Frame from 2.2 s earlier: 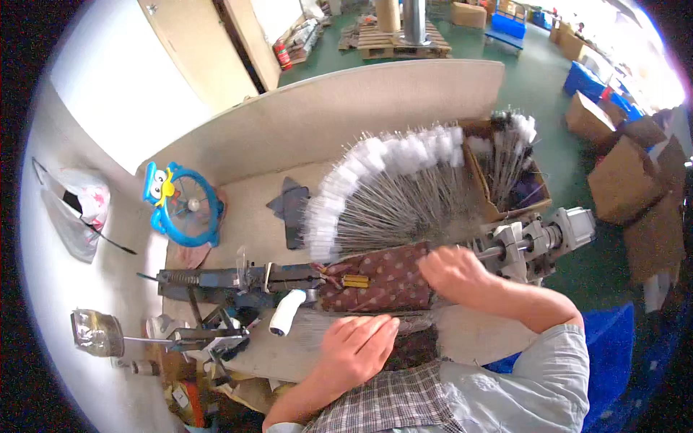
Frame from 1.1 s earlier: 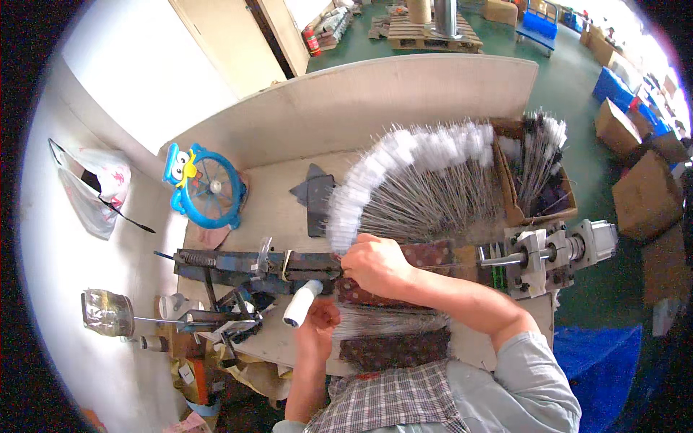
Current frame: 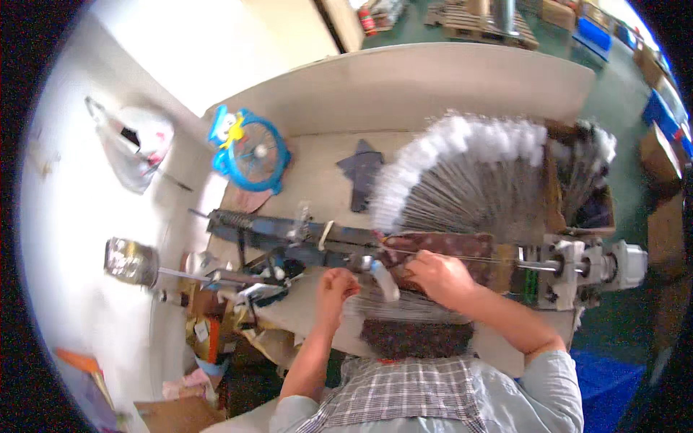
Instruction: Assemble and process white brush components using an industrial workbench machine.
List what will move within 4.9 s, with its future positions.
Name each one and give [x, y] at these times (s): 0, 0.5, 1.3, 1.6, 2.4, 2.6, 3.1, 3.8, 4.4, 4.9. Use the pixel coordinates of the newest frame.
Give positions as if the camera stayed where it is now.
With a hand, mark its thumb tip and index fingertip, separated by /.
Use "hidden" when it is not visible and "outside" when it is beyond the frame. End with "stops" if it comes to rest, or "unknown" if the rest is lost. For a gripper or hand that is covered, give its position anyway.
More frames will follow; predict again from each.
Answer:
small yellow brass tool: [408, 270] [407, 282] [444, 254] [443, 267] [409, 249] [392, 252] [399, 250] hidden hidden hidden
tuft of white bristles: hidden [284, 283] [432, 262] [416, 252] [392, 251] stops
left hand: [346, 272]/[348, 276] [290, 285]/[295, 288] [432, 262]/[437, 261] [411, 258]/[416, 258] [374, 251]/[401, 248] [372, 255]/[391, 247] [399, 256]/[400, 256] [390, 254]/[394, 262] [392, 255]/[397, 252] [399, 257]/[398, 252]
right hand: [415, 279]/[413, 271] [424, 286]/[412, 274] [459, 257]/[455, 244] [457, 265]/[455, 254] [411, 257]/[413, 242] [397, 263]/[401, 242] [417, 266]/[414, 253] [405, 264]/[400, 248] [410, 266]/[404, 250] [414, 264]/[408, 248]

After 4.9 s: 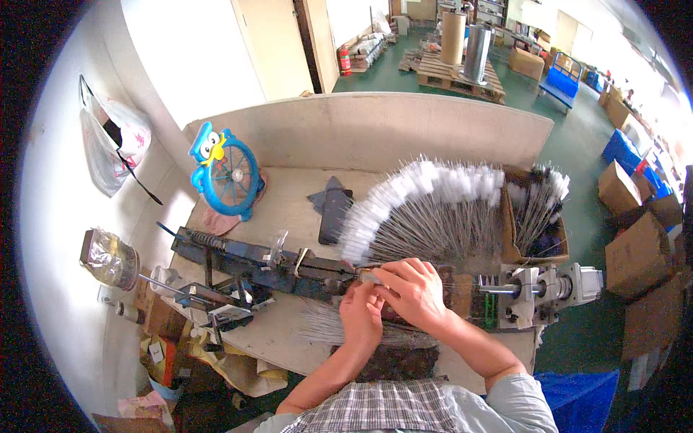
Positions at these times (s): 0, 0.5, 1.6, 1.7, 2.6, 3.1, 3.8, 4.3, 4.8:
white lever handle: [376, 297] [376, 297] [376, 297] [376, 297] [376, 297] [317, 296] stops
thin metal brush wire: [457, 286] [457, 286] [457, 286] [457, 286] [457, 286] [457, 286] [419, 284] hidden hidden
thin metal brush wire: hidden hidden hidden hidden hidden hidden [443, 248] [423, 280] [422, 284]
tuft of white bristles: [368, 277] [368, 277] [384, 276] [384, 276] [384, 276] [384, 276] [391, 286] hidden hidden
left hand: [368, 284]/[367, 280] [369, 282]/[364, 282] [330, 312]/[334, 305] [286, 318]/[293, 318] [328, 317]/[334, 308] [305, 308]/[338, 317] [464, 287]/[465, 278] [393, 318]/[394, 306] [311, 291]/[332, 293]
right hand: [383, 289]/[378, 274] [384, 290]/[378, 278] [416, 319]/[410, 311] [413, 328]/[408, 323] [442, 332]/[438, 325] [467, 333]/[458, 323] [480, 268]/[477, 261] [405, 295]/[406, 288] [363, 280]/[363, 278]

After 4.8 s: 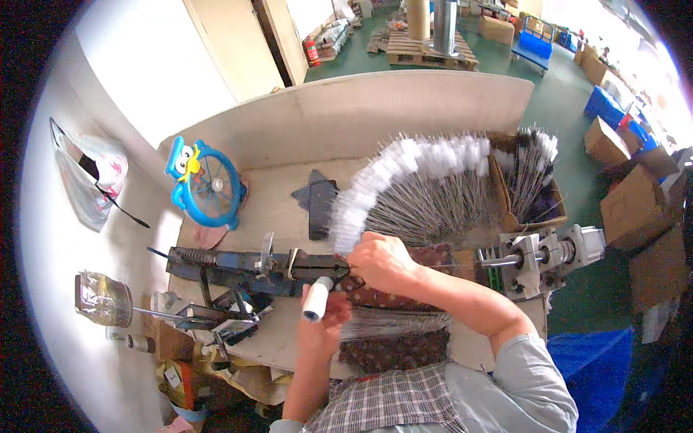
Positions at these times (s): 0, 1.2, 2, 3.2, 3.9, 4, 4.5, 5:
white lever handle: [317, 299] [355, 301] stops
thin metal brush wire: [422, 266] [407, 269] stops
left hand: [310, 290]/[332, 289] [320, 314]/[314, 311] [303, 320]/[303, 317] [302, 324]/[301, 322] [290, 327]/[291, 325] [288, 329]/[289, 326] [262, 319]/[271, 317] [247, 347]/[244, 348]
right hand: [361, 271]/[361, 269] [386, 249]/[386, 246] [388, 232]/[389, 229] [392, 201]/[399, 201] [385, 211]/[395, 209] [382, 212]/[395, 210] [378, 290]/[382, 268] [385, 291]/[391, 275]

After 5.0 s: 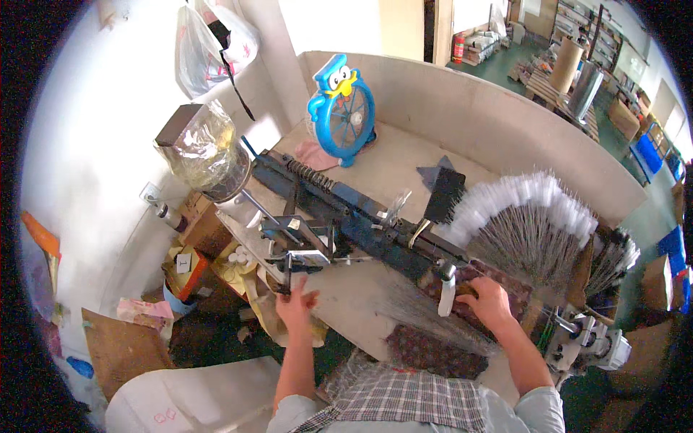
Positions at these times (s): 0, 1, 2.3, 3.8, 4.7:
small yellow brass tool: [463, 290] [502, 280] [481, 277] hidden hidden
tuft of white bristles: hidden [438, 294] [482, 270] [488, 273] [492, 272]
left hand: [296, 282]/[289, 280] [425, 299]/[427, 303] [462, 275]/[468, 285] [458, 274]/[466, 272] [468, 278]/[468, 274]
right hand: [460, 299]/[471, 288] [511, 288]/[511, 278] [485, 275]/[482, 270] [477, 289]/[481, 270] [482, 289]/[486, 275]

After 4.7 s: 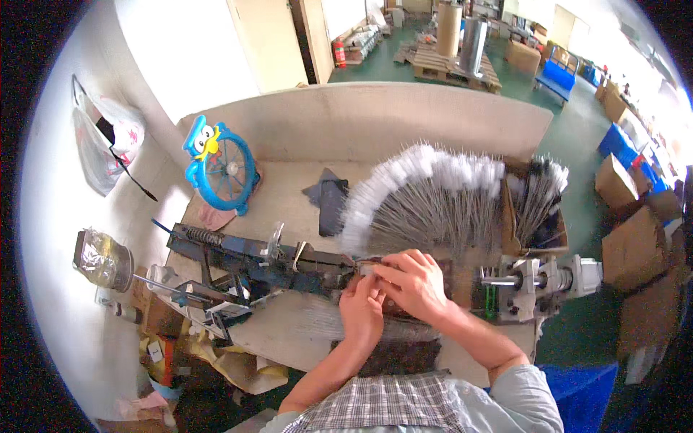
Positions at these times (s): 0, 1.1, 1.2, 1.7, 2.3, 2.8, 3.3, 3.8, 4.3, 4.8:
white lever handle: [360, 303] [360, 303] [360, 303] [360, 303] [360, 303] [326, 295] [328, 295] [328, 295] [327, 297] [364, 301]
thin metal brush wire: hidden hidden hidden hidden hidden hidden [463, 237] [425, 272] stops
tuft of white bristles: [368, 270] [384, 269] [384, 269] [384, 269] [384, 269] [384, 269] [384, 269] hidden hidden hidden
left hand: [370, 277]/[369, 274] [334, 278]/[369, 271] [344, 284]/[369, 278] [219, 327]/[227, 327] [294, 324]/[301, 320] [313, 293]/[339, 304] [431, 329]/[434, 323] [423, 266]/[424, 255] [331, 314]/[334, 312] [365, 297]/[351, 307]
right hand: [384, 283]/[381, 269] [412, 291]/[407, 283] [415, 294]/[412, 285] [420, 329]/[416, 324] [454, 324]/[450, 313] [439, 330]/[436, 317] [522, 269]/[515, 256] [464, 277]/[464, 274] [357, 273]/[363, 271] [365, 271]/[370, 270]

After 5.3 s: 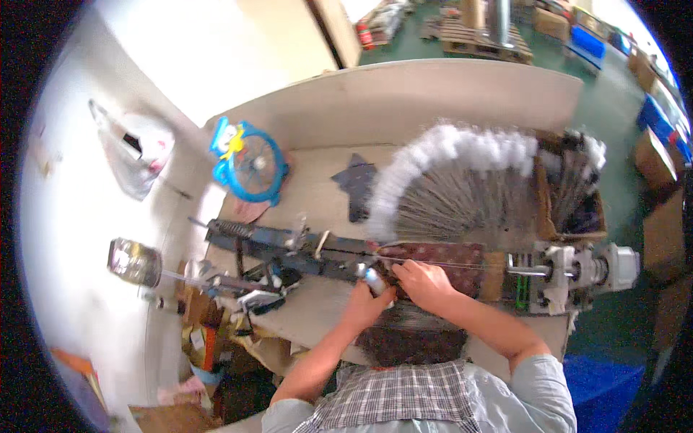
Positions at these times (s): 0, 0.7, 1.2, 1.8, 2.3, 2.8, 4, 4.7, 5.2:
small yellow brass tool: hidden [412, 287] [436, 263] [391, 249] [402, 257] hidden hidden hidden hidden
tuft of white bristles: hidden [286, 288] [422, 265] [389, 256] [392, 257] [388, 258] [392, 257] stops
left hand: [388, 291]/[378, 285] [289, 293]/[295, 293] [420, 268]/[425, 269] [387, 261]/[394, 265] [374, 259]/[398, 255] [386, 263]/[388, 260] [391, 265]/[392, 264] [395, 263]/[394, 260] [397, 262]/[395, 258]
right hand: [404, 282]/[400, 267] [425, 290]/[415, 280] [448, 266]/[450, 253] [402, 254]/[403, 248] [398, 265]/[404, 253] [401, 272]/[397, 259] [402, 271]/[399, 253] [408, 271]/[401, 256] [410, 270]/[404, 256]

